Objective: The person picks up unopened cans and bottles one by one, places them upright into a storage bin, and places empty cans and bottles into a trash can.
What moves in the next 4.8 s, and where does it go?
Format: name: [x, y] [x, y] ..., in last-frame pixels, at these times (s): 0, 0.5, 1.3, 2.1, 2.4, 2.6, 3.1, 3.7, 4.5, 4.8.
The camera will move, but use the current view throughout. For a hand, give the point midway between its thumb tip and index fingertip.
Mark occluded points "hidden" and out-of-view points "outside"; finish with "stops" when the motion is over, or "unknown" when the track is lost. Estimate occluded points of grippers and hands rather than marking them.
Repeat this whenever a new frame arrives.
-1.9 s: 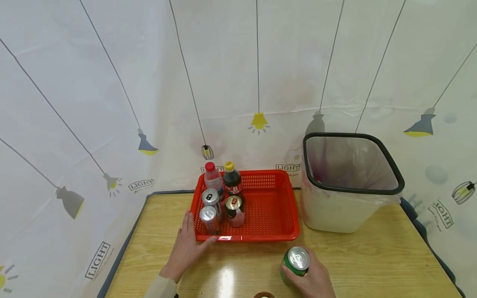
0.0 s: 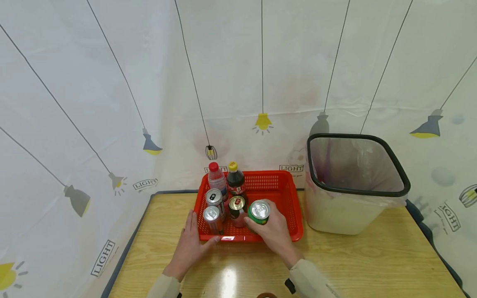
green soda can: [259, 214] [249, 216] [241, 219] [235, 220] [236, 219] stops
right hand: [252, 207] [244, 211] [239, 218] [232, 218] [232, 216] [234, 214] [244, 208] [261, 212] [277, 228] [276, 241]

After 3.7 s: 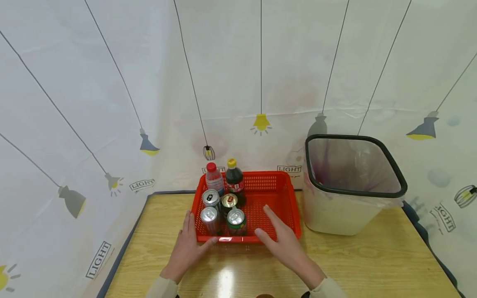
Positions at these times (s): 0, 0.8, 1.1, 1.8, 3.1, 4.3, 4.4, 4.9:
amber drink bottle with white cap: [265, 296] [265, 296] [265, 296] [265, 296] [273, 277] [265, 192] [261, 190] [255, 192]
right hand: [259, 213] [275, 229] [274, 242] [257, 279] [262, 268] [257, 184] [255, 183] [249, 185]

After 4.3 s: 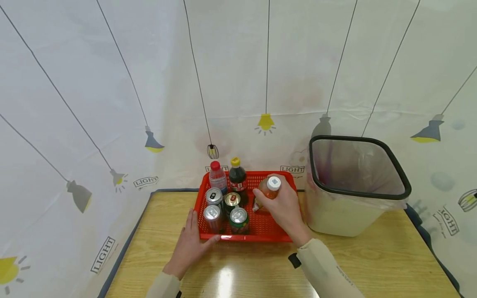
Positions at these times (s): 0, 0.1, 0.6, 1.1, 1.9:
amber drink bottle with white cap: [268, 191] [264, 190] [257, 192] [253, 199] hidden
right hand: [260, 183] [258, 182] [252, 185] [250, 192] unknown

